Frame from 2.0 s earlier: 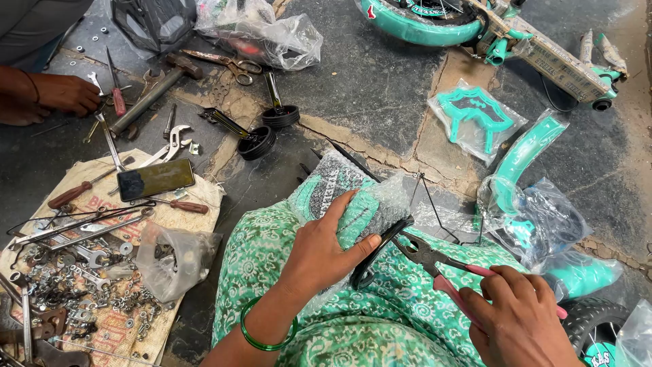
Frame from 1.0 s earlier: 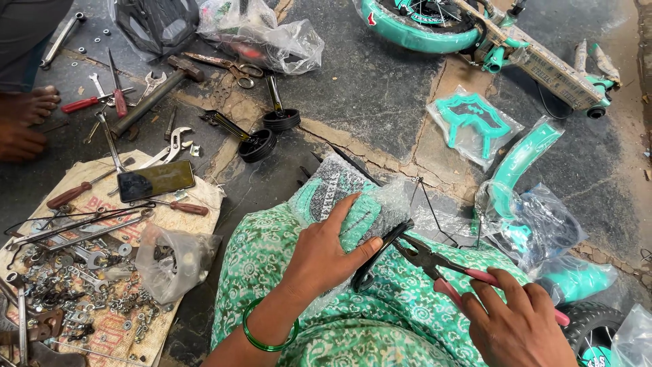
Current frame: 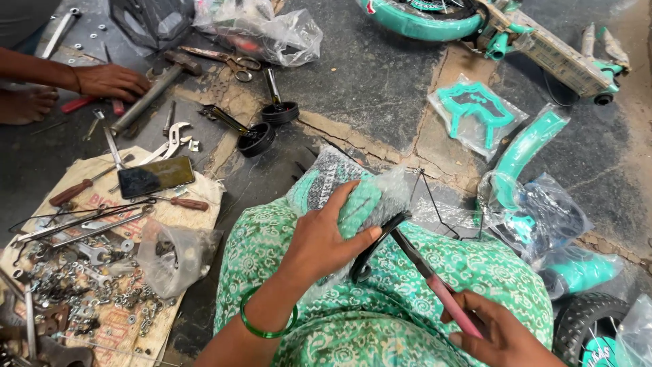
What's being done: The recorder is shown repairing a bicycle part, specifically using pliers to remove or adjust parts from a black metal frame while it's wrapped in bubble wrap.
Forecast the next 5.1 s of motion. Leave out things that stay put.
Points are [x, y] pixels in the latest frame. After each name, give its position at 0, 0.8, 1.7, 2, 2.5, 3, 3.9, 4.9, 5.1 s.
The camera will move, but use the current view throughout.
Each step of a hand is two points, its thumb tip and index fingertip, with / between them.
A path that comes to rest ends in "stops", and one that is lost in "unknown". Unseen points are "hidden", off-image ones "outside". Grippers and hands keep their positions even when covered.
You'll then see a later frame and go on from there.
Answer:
black bicycle carrier rack with bubble-wrapped seat: [354, 210] [356, 203] [356, 205] [353, 204] [351, 202] [350, 205] [348, 201] [343, 203] [343, 203]
pink-handled pliers: [426, 271] [414, 280] [405, 287] [400, 289] [397, 287] [410, 281] [405, 278] [425, 252] [422, 247]
left hand: [379, 234]/[354, 182] [379, 211]/[351, 160] [385, 214]/[356, 167] [382, 213]/[352, 166] [378, 216]/[348, 166] [376, 213]/[347, 165] [379, 206]/[350, 158] [361, 217]/[331, 172] [364, 220]/[333, 173]
right hand: [453, 336]/[445, 311] [448, 335]/[439, 306] [430, 345]/[424, 315] [426, 349]/[419, 323] [417, 348]/[418, 330] [439, 330]/[434, 308] [432, 326]/[425, 305] [448, 306]/[448, 285] [442, 301]/[440, 279]

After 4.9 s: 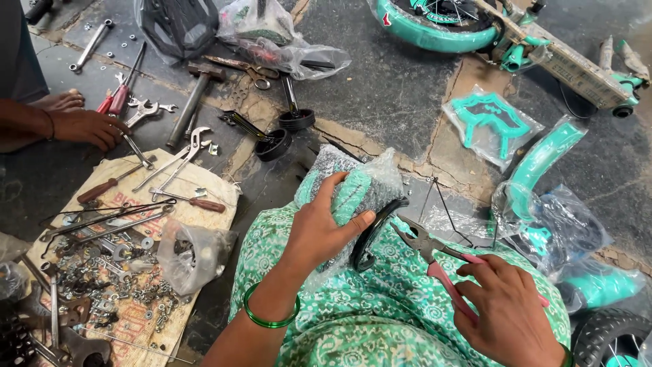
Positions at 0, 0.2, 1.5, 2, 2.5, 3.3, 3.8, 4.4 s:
black bicycle carrier rack with bubble-wrapped seat: [354, 204] [355, 204] [353, 206] [354, 206] [355, 204] [320, 172] [334, 175] [305, 199]
pink-handled pliers: [435, 255] [432, 249] [432, 250] [432, 251] [428, 256] [496, 221] [506, 220] [506, 220]
left hand: [372, 218]/[343, 174] [375, 220]/[346, 175] [375, 221]/[347, 177] [376, 224]/[349, 178] [377, 225]/[350, 178] [298, 155]/[295, 119] [286, 147]/[300, 93] [248, 145]/[279, 117]
right hand: [457, 309]/[457, 289] [451, 304]/[450, 282] [460, 302]/[459, 282] [462, 303]/[456, 280] [443, 310]/[443, 298] [488, 238]/[500, 241] [433, 217]/[456, 159] [402, 223]/[383, 180]

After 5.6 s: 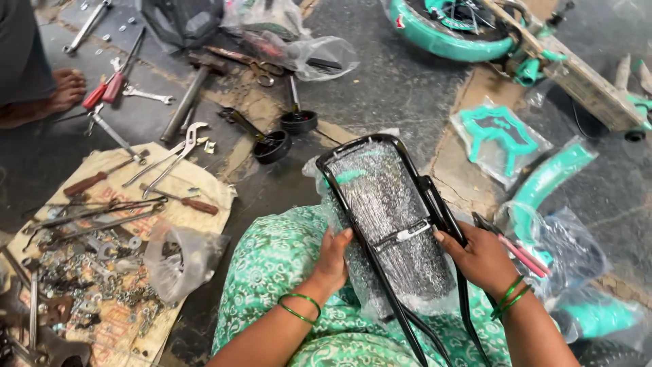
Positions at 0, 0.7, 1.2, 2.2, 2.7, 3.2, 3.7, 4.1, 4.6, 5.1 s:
black bicycle carrier rack with bubble-wrapped seat: [389, 226] [386, 219] [380, 216] [384, 217] [386, 217] [394, 216] [391, 214] stops
left hand: [348, 233]/[353, 219] [350, 238]/[334, 214] [343, 229]/[336, 210] [344, 231]/[333, 214] [344, 221]/[356, 220] [349, 220]/[341, 208] [345, 219]/[333, 212] [345, 218]/[348, 209] [343, 217]/[338, 205] [342, 216]/[340, 203]
right hand: [437, 238]/[449, 243] [408, 252]/[412, 235] [438, 242]/[448, 233] [426, 250]/[429, 243] [428, 253]/[433, 247] [431, 273]/[425, 244] [434, 283]/[421, 241] [432, 280]/[423, 238] [434, 285]/[425, 242] [429, 280]/[422, 244]

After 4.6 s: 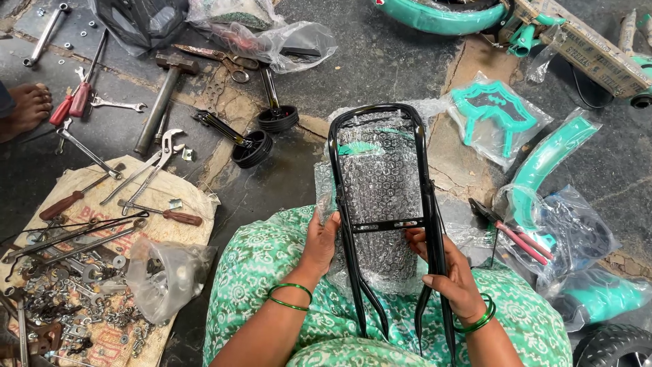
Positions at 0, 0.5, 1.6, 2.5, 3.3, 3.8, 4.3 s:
black bicycle carrier rack with bubble-wrapped seat: [382, 209] [378, 208] [384, 209] [381, 208] [380, 209] [376, 212] [311, 197]
left hand: [335, 215]/[330, 203] [333, 215]/[331, 200] [343, 249]/[341, 203] [336, 224]/[333, 204] [357, 244]/[342, 200] [347, 233]/[333, 204] [281, 204]/[293, 204]
right hand: [428, 281]/[418, 236] [426, 275]/[417, 238] [423, 283]/[428, 236] [411, 257]/[416, 225] [406, 256]/[409, 222] [407, 250]/[402, 217] [472, 187]/[461, 184]

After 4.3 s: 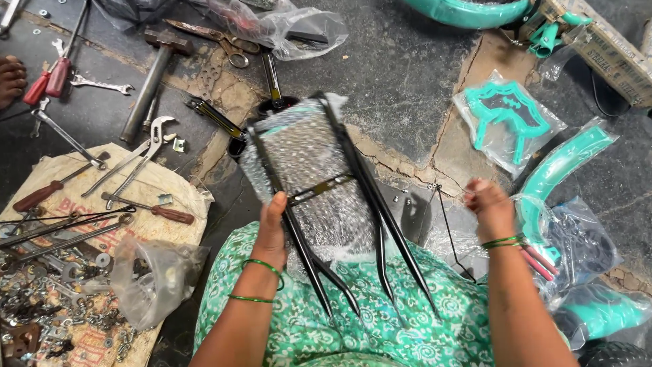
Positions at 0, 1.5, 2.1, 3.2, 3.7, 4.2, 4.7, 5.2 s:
black bicycle carrier rack with bubble-wrapped seat: [316, 189] [353, 202] [350, 204] [351, 204] [350, 206] [347, 201] stops
left hand: [285, 195]/[297, 195] [336, 210]/[320, 182] [333, 213]/[319, 183] [333, 212]/[313, 183] [332, 212]/[319, 179] stops
right hand: [482, 185]/[470, 181] [387, 206]/[386, 193] [372, 216]/[373, 205] [364, 221]/[381, 200] [368, 232]/[383, 198] [349, 254]/[364, 217] [355, 234]/[382, 203] [353, 248]/[362, 218]

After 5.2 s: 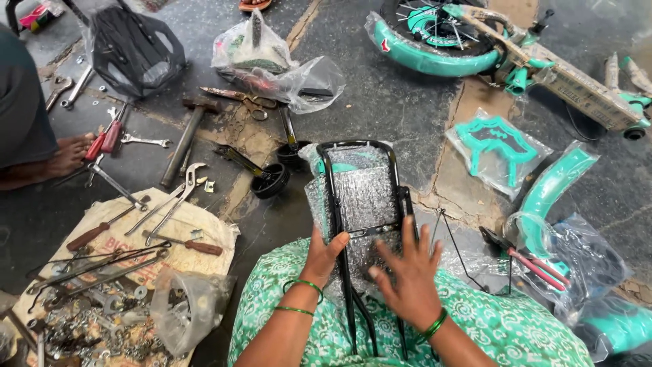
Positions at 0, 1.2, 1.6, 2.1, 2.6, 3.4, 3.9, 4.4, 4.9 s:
black bicycle carrier rack with bubble-wrapped seat: [363, 224] [360, 226] [359, 226] [354, 227] [360, 231] [371, 231] [375, 230] stops
thin black wire stay: [467, 273] [467, 273] [467, 273] [498, 262] [525, 260] [579, 256] stops
left hand: [344, 235]/[327, 209] [344, 238]/[326, 211] [349, 238]/[327, 212] [338, 234]/[309, 220] [344, 237]/[323, 216] [345, 239]/[329, 216] [355, 240]/[338, 213] stops
right hand: [371, 269]/[377, 240] [379, 234]/[387, 221] [386, 230]/[385, 231] [490, 242]/[485, 235] [624, 237]/[646, 228] [440, 225]/[438, 220] [395, 234]/[394, 224] [369, 250]/[366, 236] [372, 252]/[365, 230]

